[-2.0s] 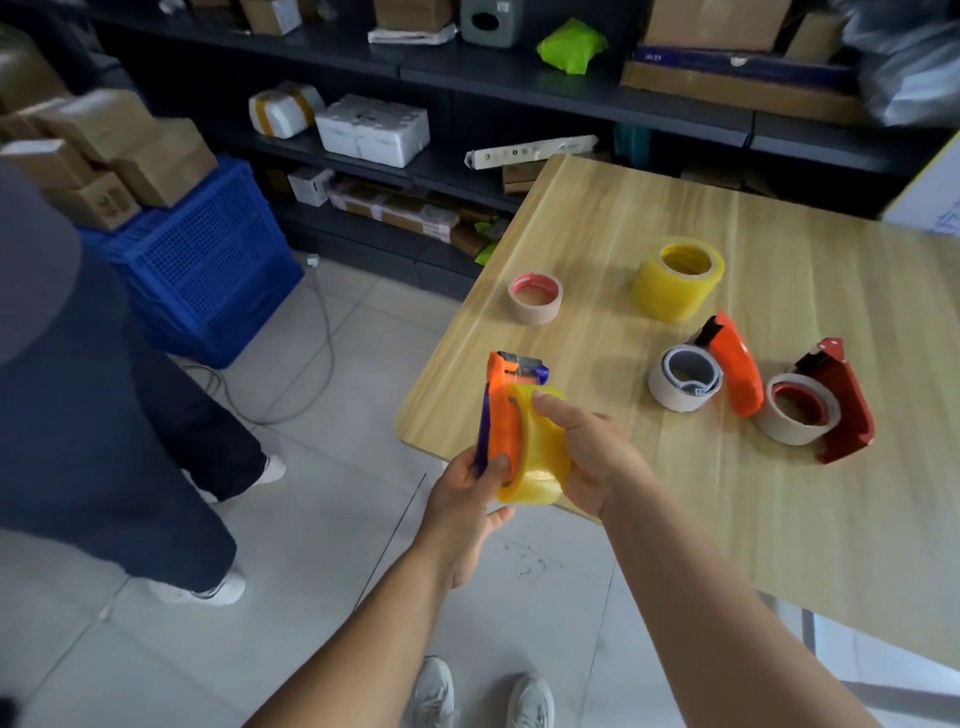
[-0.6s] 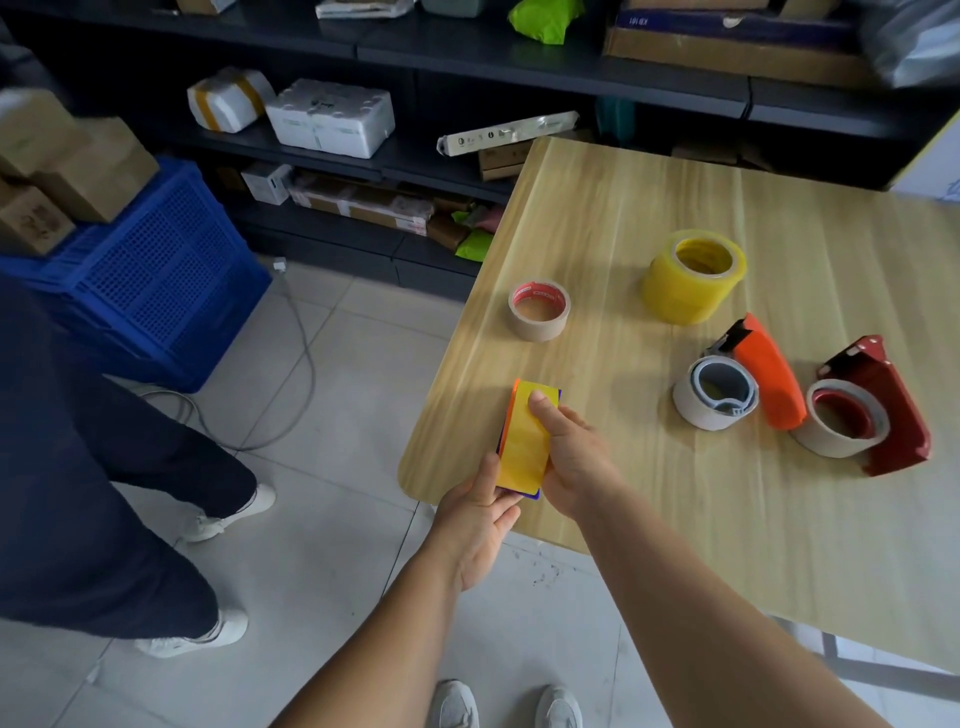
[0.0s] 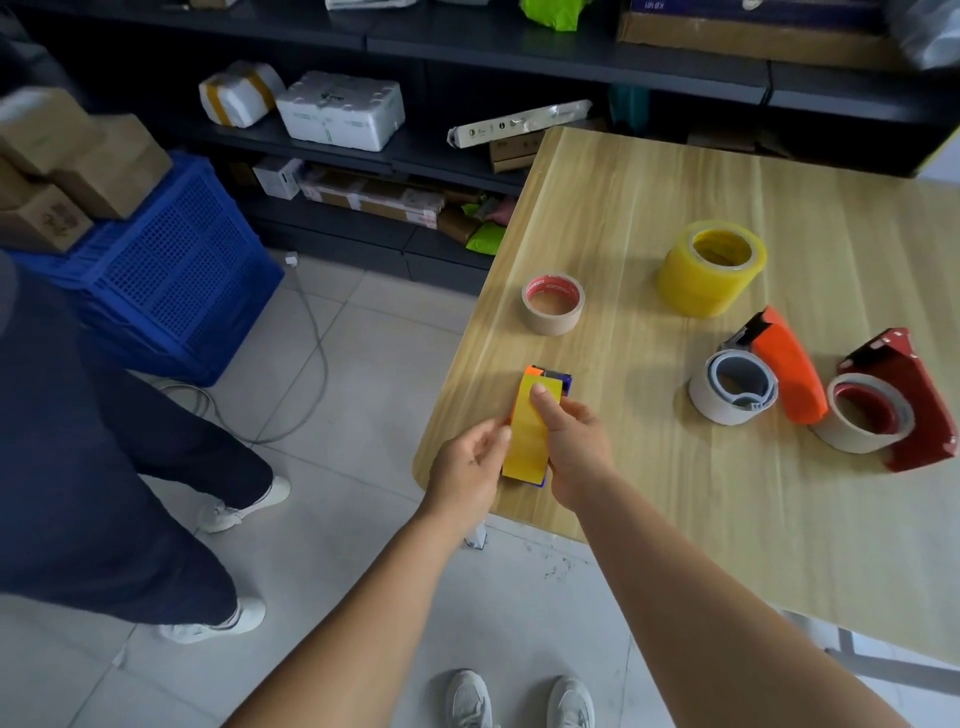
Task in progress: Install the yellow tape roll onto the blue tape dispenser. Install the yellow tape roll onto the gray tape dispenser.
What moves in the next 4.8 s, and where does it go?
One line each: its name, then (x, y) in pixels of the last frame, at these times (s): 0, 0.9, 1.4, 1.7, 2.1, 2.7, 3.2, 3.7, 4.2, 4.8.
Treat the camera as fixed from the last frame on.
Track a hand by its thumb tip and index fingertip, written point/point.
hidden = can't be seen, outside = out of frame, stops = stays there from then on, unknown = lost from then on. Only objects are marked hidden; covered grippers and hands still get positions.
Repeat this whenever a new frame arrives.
gray and orange tape dispenser: (759, 375) (759, 375) (759, 375) (759, 375) (759, 375) (759, 360) (755, 361) (747, 360) (750, 352) (748, 350)
white tape roll: (730, 390) (730, 390) (730, 390) (730, 390) (730, 390) (737, 379) (738, 382) (732, 376) (740, 363) (751, 359)
left hand: (509, 430)/(516, 413) (537, 432)/(518, 372) (663, 400)/(660, 330) (749, 365)/(739, 304) (759, 420)/(731, 332) (771, 401)/(735, 340) (759, 392)/(736, 344) (720, 355)/(718, 333) (758, 369)/(728, 317) (775, 389)/(744, 331)
right hand: (529, 385)/(547, 401) (555, 414)/(565, 405) (674, 396)/(702, 342) (769, 357)/(774, 316) (757, 392)/(747, 322) (739, 398)/(737, 327) (746, 401)/(738, 328) (746, 394)/(740, 317) (747, 385)/(755, 304) (757, 386)/(750, 336)

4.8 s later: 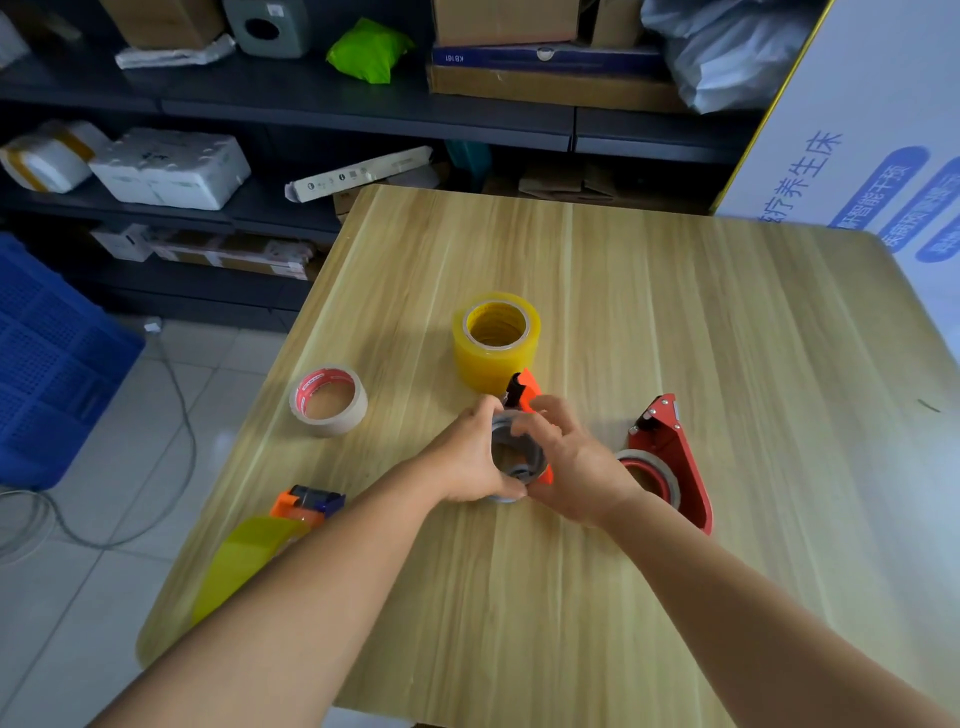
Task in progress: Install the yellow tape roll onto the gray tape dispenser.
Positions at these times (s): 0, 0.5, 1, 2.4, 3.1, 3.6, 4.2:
gray and orange tape dispenser: (523, 437) (516, 431) (522, 425) (507, 454) stops
white tape roll: (513, 455) (506, 452) (503, 450) (413, 395) stops
yellow tape roll: (497, 332) (497, 332) (497, 332) (492, 328) (484, 317) (519, 330) (508, 411)
left hand: (530, 491)/(507, 423) (526, 491)/(507, 418) (535, 479)/(506, 394) (480, 330)/(447, 325) (458, 329)/(445, 319) (495, 348)/(477, 289) (505, 398)/(473, 369)
right hand: (521, 485)/(511, 428) (511, 481)/(498, 474) (517, 473)/(507, 379) (486, 342)/(531, 294) (502, 325)/(538, 283) (524, 351)/(548, 297) (510, 407)/(531, 348)

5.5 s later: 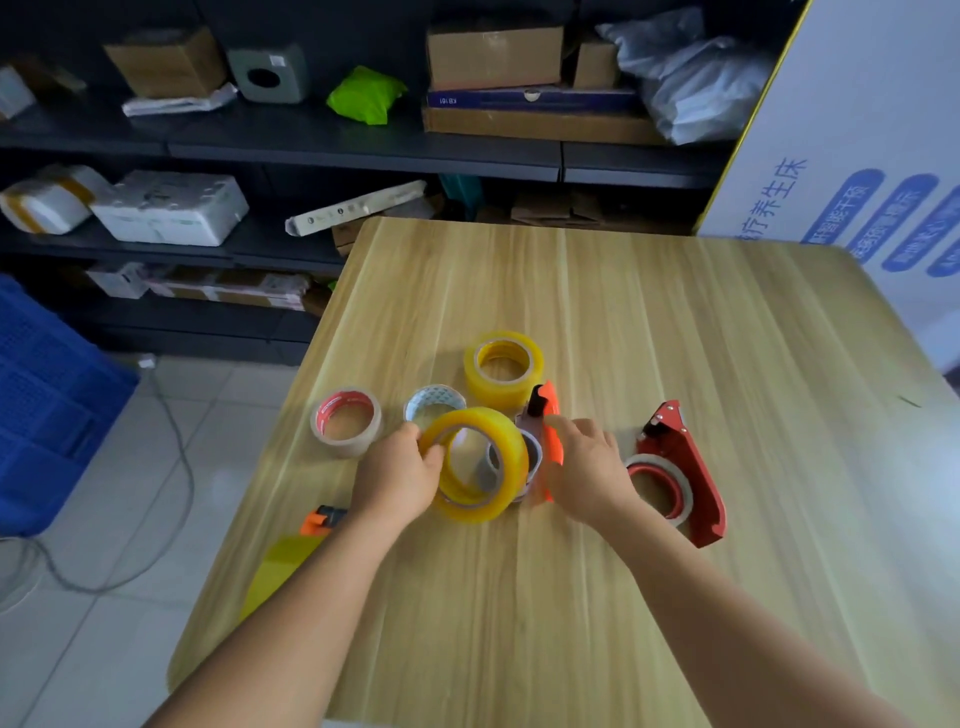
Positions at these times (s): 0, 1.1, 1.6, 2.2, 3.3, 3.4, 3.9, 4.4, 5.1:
gray and orange tape dispenser: (528, 447) (550, 458) (556, 459) (540, 465) (562, 453) (563, 452) (558, 455) (559, 460) (546, 481)
yellow tape roll: (473, 464) (506, 462) (534, 472) (526, 489) (537, 482) (537, 481) (534, 479) (536, 482) (539, 496)
left hand: (438, 437)/(425, 449) (461, 432)/(454, 434) (495, 443)/(485, 438) (542, 500)/(480, 446) (528, 550)/(536, 501) (525, 542)/(535, 499) (536, 538)/(539, 497) (531, 509)/(540, 501) (560, 558)/(500, 433)
right hand: (545, 458)/(543, 419) (574, 481)/(579, 452) (577, 498)/(581, 449) (534, 551)/(535, 431) (561, 521)/(552, 459) (559, 522)/(554, 465) (554, 526)/(558, 476) (556, 530)/(561, 485) (556, 552)/(569, 511)

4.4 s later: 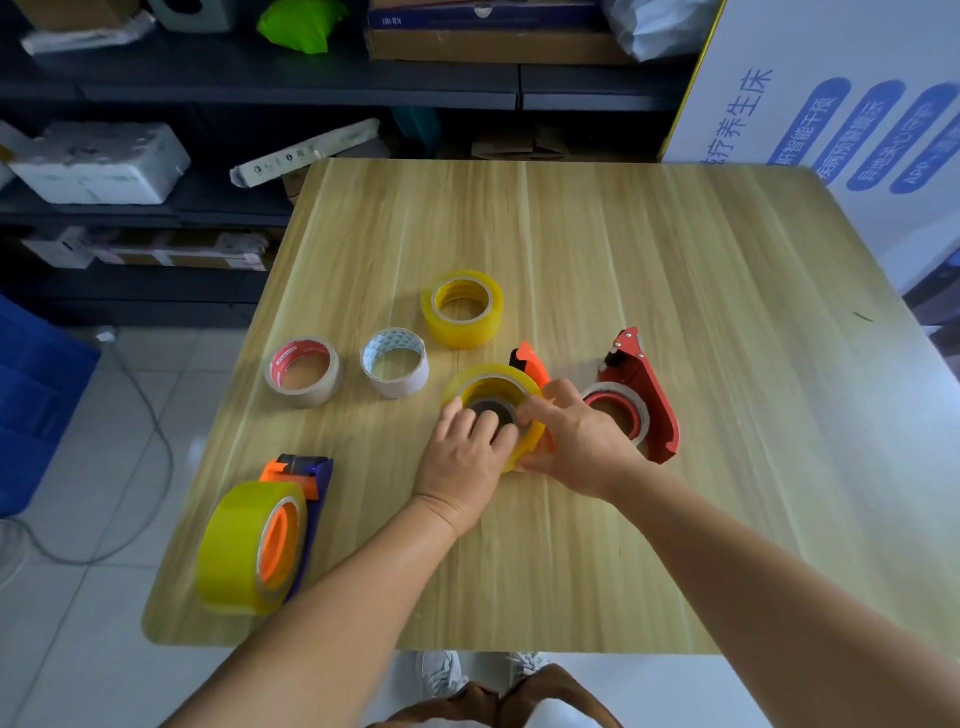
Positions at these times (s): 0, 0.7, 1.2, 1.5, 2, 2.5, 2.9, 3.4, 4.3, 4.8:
gray and orange tape dispenser: (521, 395) (508, 416) (504, 396) (507, 396) (518, 392) (487, 385) (494, 431) (497, 384) (497, 382) (486, 411)
yellow tape roll: (494, 414) (496, 426) (490, 409) (490, 414) (498, 419) (493, 420) (509, 435) (511, 426) (518, 425) (509, 432)
left hand: (491, 441)/(498, 432) (517, 483)/(454, 368) (506, 456)/(454, 352) (508, 460)/(456, 367) (482, 472)/(443, 405) (491, 443)/(472, 401) (495, 428)/(480, 401) (505, 434)/(473, 387) (493, 397)/(485, 403) (478, 350)/(473, 357)
right hand: (514, 458)/(519, 415) (514, 479)/(527, 440) (500, 449)/(507, 376) (504, 450)/(508, 369) (460, 452)/(486, 438) (504, 440)/(482, 426) (524, 431)/(498, 416) (511, 452)/(506, 429) (502, 428)/(500, 413) (500, 436)/(502, 424)

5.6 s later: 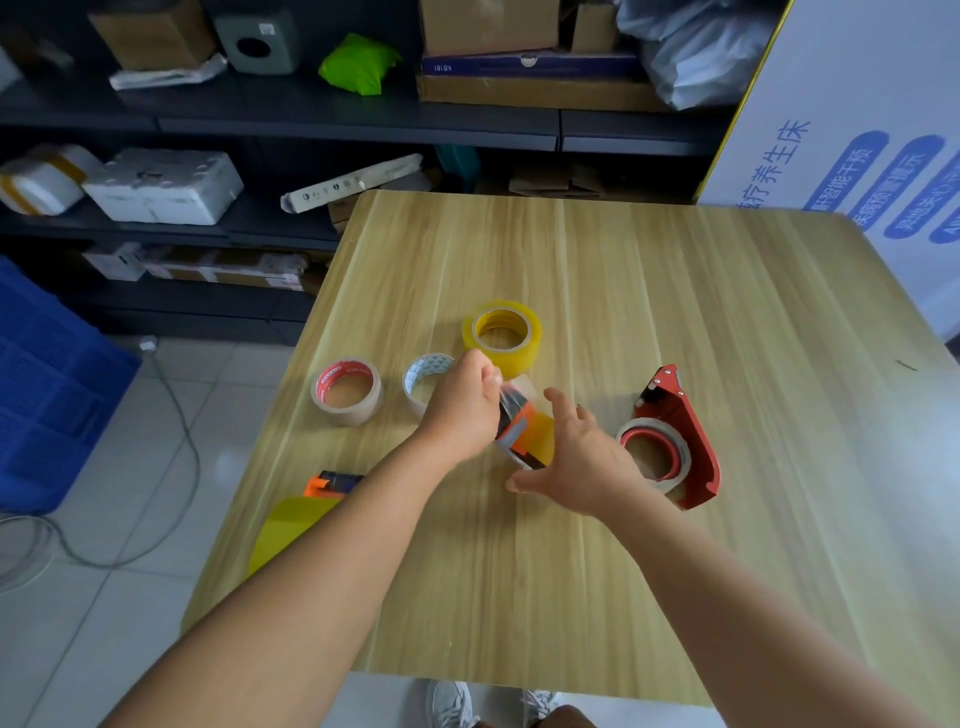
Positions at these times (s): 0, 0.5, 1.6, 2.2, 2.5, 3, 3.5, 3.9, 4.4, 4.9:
gray and orange tape dispenser: (519, 428) (512, 427) (541, 408) (559, 423) (569, 433) (579, 435) (583, 436) (562, 429) (552, 410) (536, 369)
yellow tape roll: (537, 440) (530, 441) (557, 426) (586, 449) (596, 460) (605, 464) (602, 470) (581, 461) (562, 448) (547, 409)
left hand: (488, 366)/(493, 380) (488, 386)/(507, 382) (520, 348)/(517, 361) (545, 264)/(544, 285) (531, 215)/(533, 235) (465, 247)/(471, 262) (434, 349)/(424, 343) (448, 410)/(447, 387) (500, 444)/(509, 432) (508, 468)/(505, 471)
right hand: (511, 475)/(551, 384) (507, 458)/(523, 388) (522, 428)/(557, 369) (532, 420)/(569, 378) (549, 440)/(578, 388) (555, 443)/(583, 385) (581, 433)/(603, 338) (566, 407)/(572, 331) (556, 378)/(568, 314) (548, 335)/(562, 272)

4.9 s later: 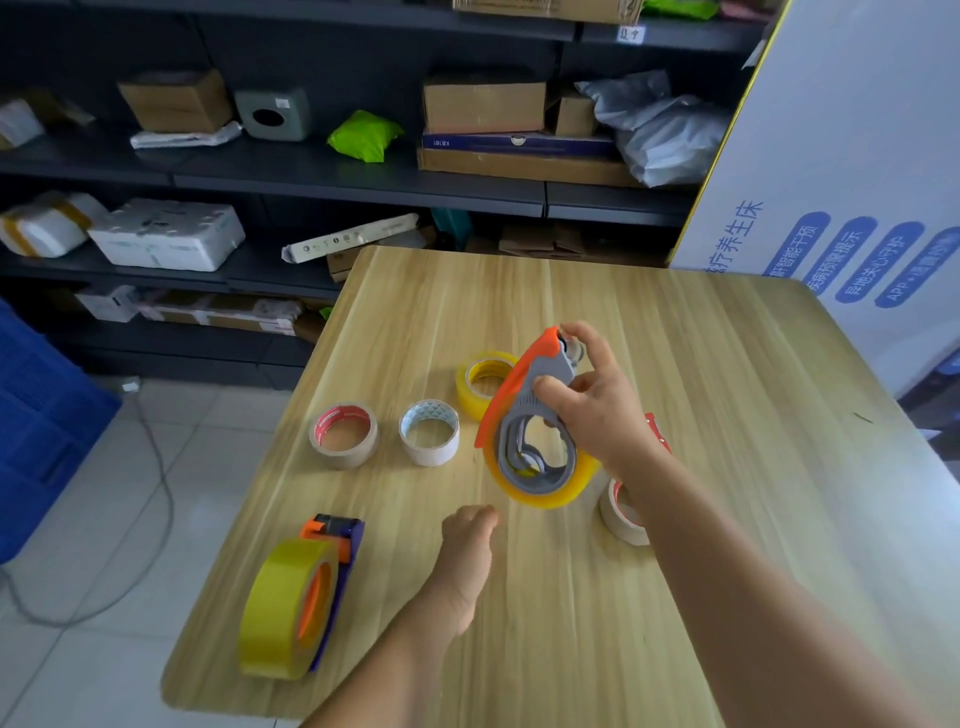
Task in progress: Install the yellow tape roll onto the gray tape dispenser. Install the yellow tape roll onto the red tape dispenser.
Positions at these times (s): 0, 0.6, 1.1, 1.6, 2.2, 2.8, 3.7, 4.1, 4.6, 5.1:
gray and orange tape dispenser: (530, 416) (521, 431) (502, 464) (451, 521) (432, 615) (429, 606) (426, 606) (450, 599) stops
yellow tape roll: (540, 453) (532, 471) (513, 503) (483, 553) (429, 649) (428, 623) (420, 628) stops
left hand: (502, 510)/(499, 514) (550, 523)/(498, 443) (534, 557)/(494, 472) (473, 594)/(476, 575) (410, 653)/(440, 676) (410, 613)/(435, 658) (391, 621)/(390, 585) (441, 609)/(427, 528) (611, 551)/(612, 488) (643, 537)/(617, 491)
right hand: (540, 385)/(553, 329) (527, 398)/(540, 349) (512, 420)/(576, 364) (474, 512)/(485, 507) (425, 627)/(423, 624) (424, 581)/(427, 611) (416, 582)/(434, 576) (461, 582)/(494, 532) (633, 531)/(632, 492) (680, 509)/(654, 472)

